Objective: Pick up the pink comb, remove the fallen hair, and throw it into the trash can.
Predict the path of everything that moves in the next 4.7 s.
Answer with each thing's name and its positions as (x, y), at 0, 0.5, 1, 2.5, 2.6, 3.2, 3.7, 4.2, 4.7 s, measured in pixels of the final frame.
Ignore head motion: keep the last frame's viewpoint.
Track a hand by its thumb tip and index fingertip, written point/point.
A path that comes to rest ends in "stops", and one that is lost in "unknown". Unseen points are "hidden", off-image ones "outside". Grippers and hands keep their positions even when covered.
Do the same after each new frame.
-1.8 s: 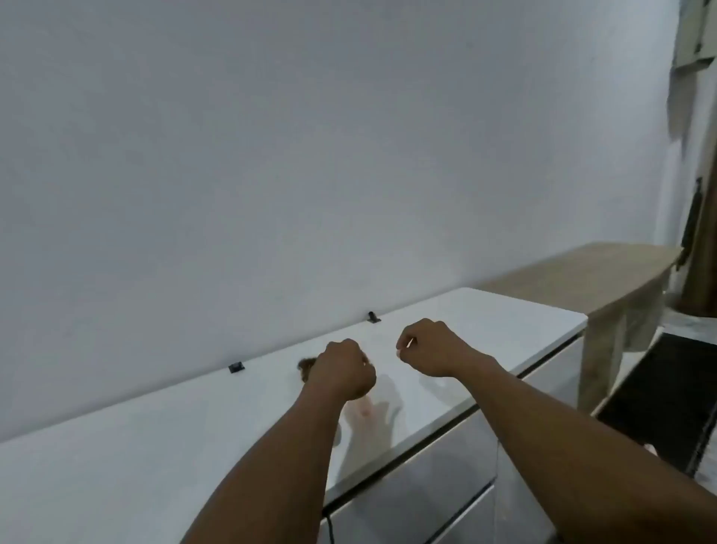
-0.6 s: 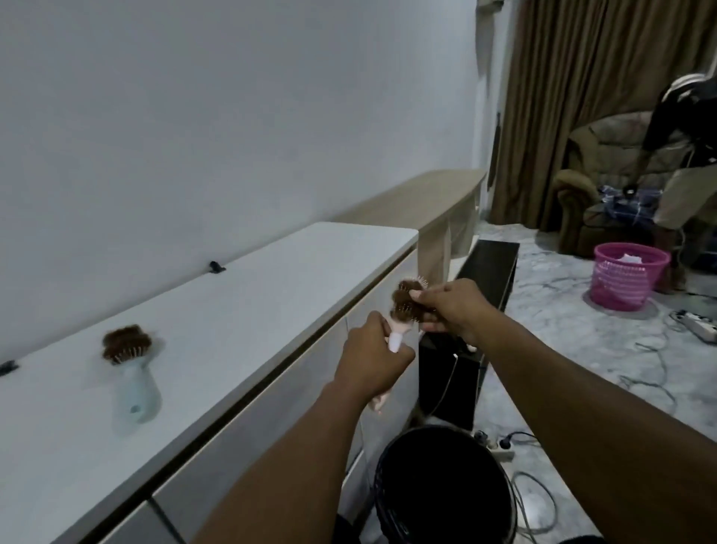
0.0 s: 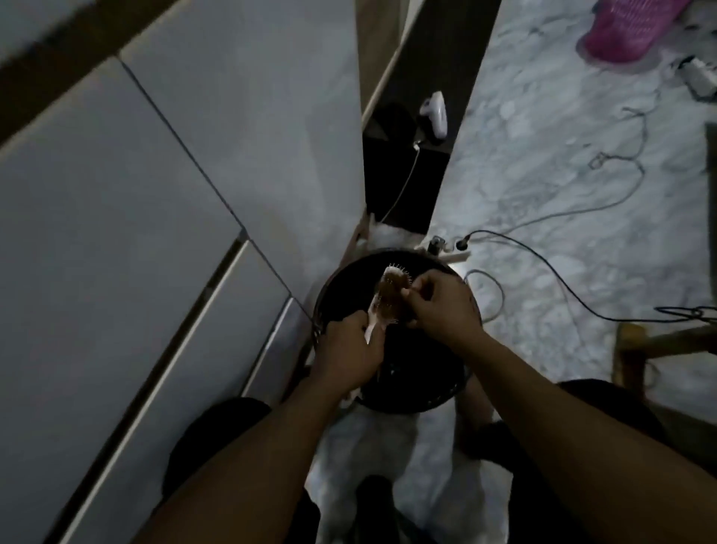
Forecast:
pink hairbrush: (373, 323) (377, 316) (378, 309) (380, 299) (377, 298) (369, 301) (380, 295) (373, 306) (390, 314)
brown hair clump: (392, 295) (390, 289) (392, 276) (410, 279) (412, 278) hidden hidden hidden hidden
left hand: (382, 321)/(369, 338) (386, 309)/(374, 322) (384, 305)/(377, 315) (388, 294)/(373, 308) (384, 291)/(369, 308) (378, 295)/(365, 308) (386, 287)/(374, 308) (382, 298)/(369, 315) (398, 301)/(387, 323)
right hand: (405, 291)/(415, 298) (390, 281)/(397, 275) (381, 284)/(389, 267) (406, 272)/(403, 273) (406, 275)/(403, 272) (397, 300)/(411, 280) (401, 258)/(409, 290) (396, 278)/(408, 282) (436, 263)/(418, 277)

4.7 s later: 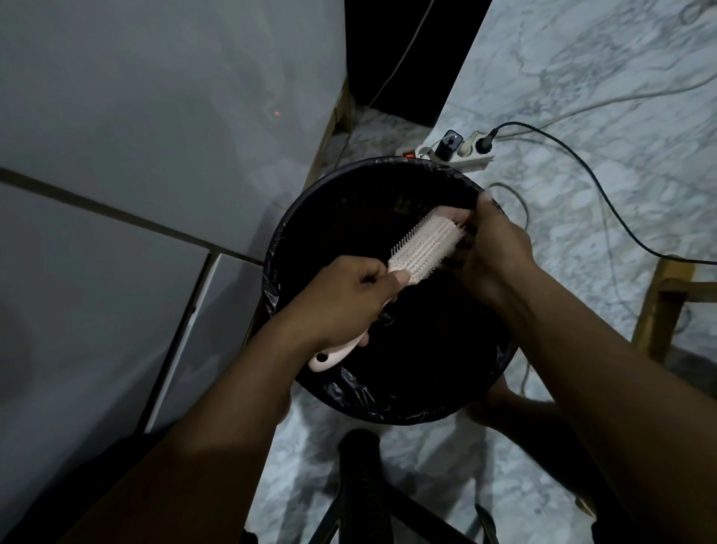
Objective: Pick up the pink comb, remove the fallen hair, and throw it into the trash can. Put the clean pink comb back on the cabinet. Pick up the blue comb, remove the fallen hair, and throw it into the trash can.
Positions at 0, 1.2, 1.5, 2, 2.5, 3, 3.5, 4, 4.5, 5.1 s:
pink hairbrush: (390, 284) (336, 316) hidden hidden hidden hidden hidden hidden hidden hidden
left hand: (404, 267)/(384, 300) (365, 319)/(340, 350) unknown
right hand: (469, 192)/(435, 216) (417, 287)/(425, 270) unknown

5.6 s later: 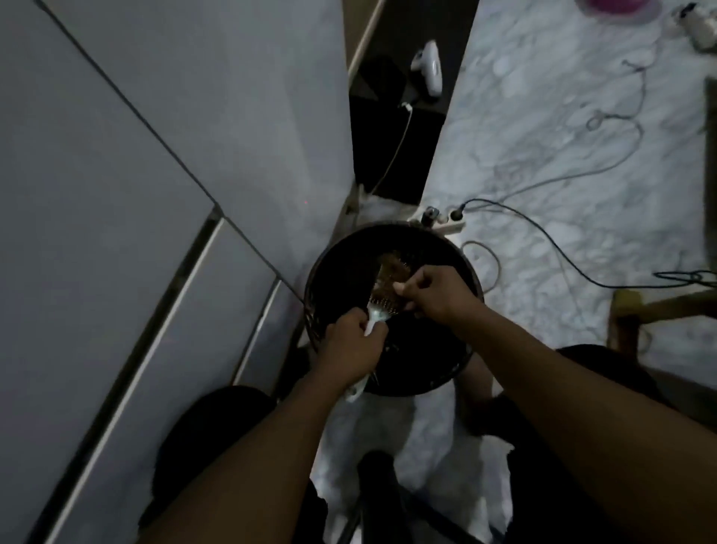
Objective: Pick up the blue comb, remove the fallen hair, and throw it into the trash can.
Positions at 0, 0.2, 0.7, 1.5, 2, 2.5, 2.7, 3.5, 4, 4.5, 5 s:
light blue hairbrush: (373, 323) (370, 323) (383, 295) (382, 290) (376, 281) (376, 286) (376, 286) (389, 292) (380, 286) stops
brown hair clump: (390, 280) (383, 287) (388, 254) (388, 251) (386, 247) (392, 254) (393, 255) (406, 253) (399, 253) (405, 258) hidden
left hand: (382, 321)/(367, 339) (378, 320)/(377, 333) (393, 290)/(392, 300) (392, 288)/(385, 299) (388, 280)/(381, 289) (389, 285)/(379, 295) (387, 286)/(377, 295) (397, 295)/(384, 297) (391, 286)/(383, 296) (387, 280)/(379, 290) (385, 284)/(379, 291)
right hand: (395, 286)/(410, 297) (392, 290)/(406, 300) (380, 258)/(397, 262) (380, 256)/(393, 261) (398, 244)/(391, 255) (398, 252)/(399, 263) (398, 245)/(391, 247) (391, 237)/(400, 238) (391, 244)/(395, 230) (401, 253)/(398, 251) (382, 262)/(393, 247)

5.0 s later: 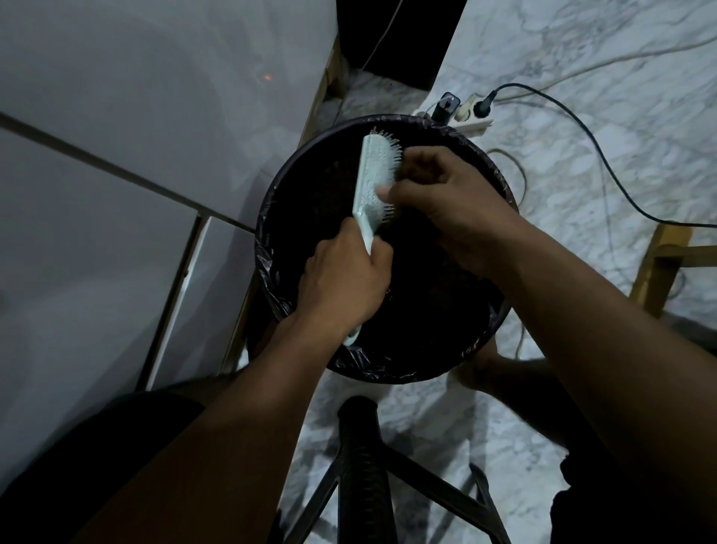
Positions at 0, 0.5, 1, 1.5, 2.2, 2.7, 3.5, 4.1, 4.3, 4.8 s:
light blue hairbrush: (365, 232) (355, 235) (366, 236) (391, 252) (384, 251) (395, 259) (388, 266) (344, 297) (323, 300) hidden
left hand: (380, 231)/(370, 238) (368, 229)/(355, 241) (383, 232)/(367, 245) (408, 253)/(392, 268) (403, 252)/(398, 275) (411, 265)/(407, 284) (405, 270)/(401, 287) (365, 297)/(338, 310) (354, 303)/(312, 304) unknown
right hand: (378, 196)/(395, 167) (433, 194)/(428, 195) (398, 171)/(421, 155) (435, 140)/(424, 205) (391, 199)/(410, 173) (460, 158)/(448, 185) (432, 177)/(444, 207) (418, 287)/(428, 249) (415, 262)/(429, 220) unknown

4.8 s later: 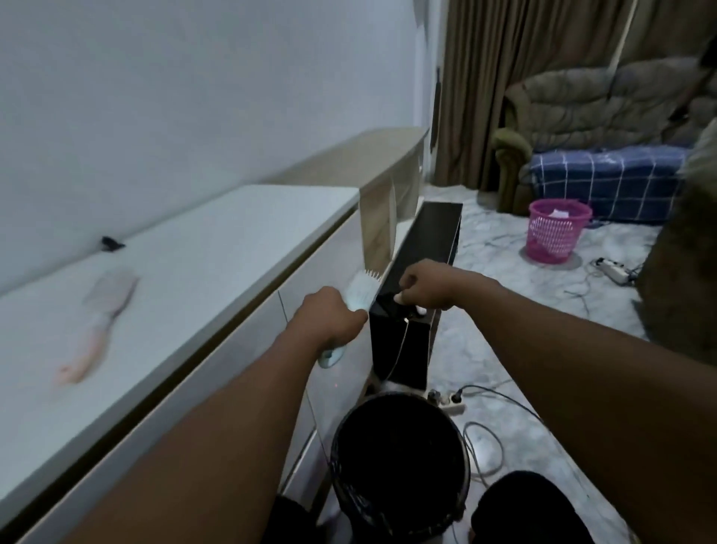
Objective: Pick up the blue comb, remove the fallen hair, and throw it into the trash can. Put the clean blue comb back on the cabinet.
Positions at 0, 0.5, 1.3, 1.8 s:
pink hairbrush: (99, 324) (99, 324) (99, 324) (68, 336)
light blue hairbrush: (348, 314) (301, 238) outside outside
left hand: (364, 312)/(340, 316) (311, 241)/(283, 248) outside outside
right hand: (399, 300)/(406, 296) (357, 220)/(365, 211) (68, 305)/(107, 305) (59, 333)/(75, 323)

